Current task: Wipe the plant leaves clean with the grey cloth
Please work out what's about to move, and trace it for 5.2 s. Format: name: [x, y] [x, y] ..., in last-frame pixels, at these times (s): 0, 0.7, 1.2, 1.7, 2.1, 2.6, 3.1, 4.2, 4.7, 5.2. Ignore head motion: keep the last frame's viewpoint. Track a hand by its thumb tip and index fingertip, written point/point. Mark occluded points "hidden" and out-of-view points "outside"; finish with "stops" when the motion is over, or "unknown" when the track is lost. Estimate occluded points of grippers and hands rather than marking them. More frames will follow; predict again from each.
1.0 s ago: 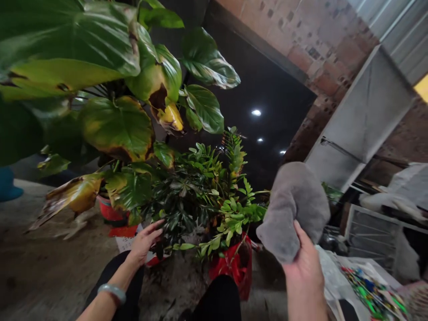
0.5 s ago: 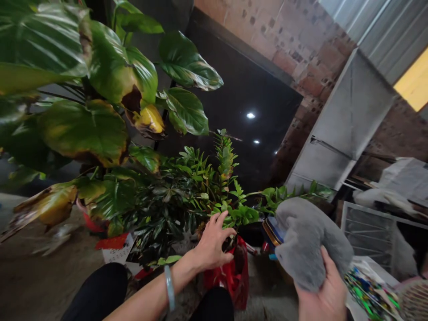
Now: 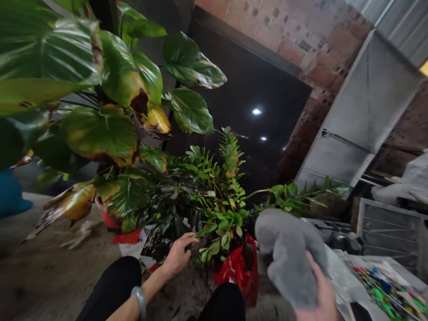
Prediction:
grey cloth: [291, 253] [273, 237] [278, 244] [225, 257] [175, 259] [169, 233] [169, 214] [186, 262] [186, 251] [185, 241]
left hand: [186, 254]/[201, 244] [189, 261]/[203, 250] [190, 260]/[200, 256] [174, 270]/[184, 260] [147, 241]/[143, 239] [155, 243]/[160, 239] [150, 244]/[155, 238] [153, 251]/[162, 239] [163, 249]/[173, 259] [168, 214]/[182, 225]
right hand: [294, 253]/[291, 249] [275, 242]/[272, 239] [276, 244]/[272, 240] [236, 246]/[234, 243] [186, 243]/[184, 243] [174, 230]/[173, 230] [172, 220]/[174, 218] [193, 264]/[197, 253] unknown

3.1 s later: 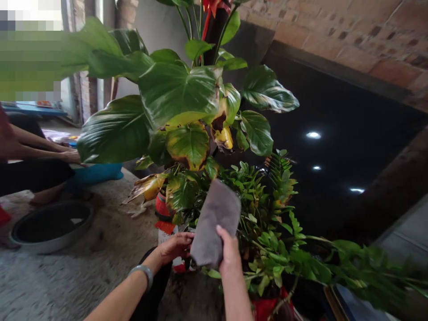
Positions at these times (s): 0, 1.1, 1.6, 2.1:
grey cloth: [215, 224] [221, 284] [224, 272] [226, 260]
left hand: [191, 244]/[195, 240] [198, 255]/[204, 246] [208, 258]/[212, 274] [219, 226]/[229, 242]
right hand: [218, 231]/[218, 229] [230, 292]/[232, 279] unknown

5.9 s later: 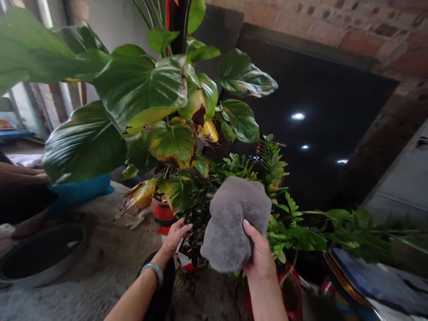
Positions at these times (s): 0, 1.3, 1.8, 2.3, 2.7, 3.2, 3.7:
grey cloth: [234, 223] [218, 270] [261, 280] [312, 292] [360, 303] outside [288, 312]
right hand: [240, 223]/[239, 216] [231, 254]/[229, 255] unknown

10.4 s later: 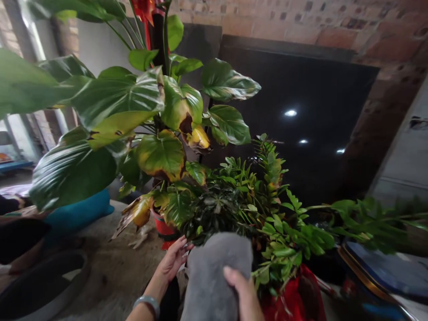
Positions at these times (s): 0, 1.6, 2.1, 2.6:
grey cloth: [216, 276] [203, 297] [292, 303] [403, 311]
left hand: [189, 241]/[186, 238] [195, 242]/[193, 240] [267, 247]/[267, 236] [272, 260]/[267, 239]
right hand: [229, 265]/[230, 261] [218, 273]/[216, 273] unknown

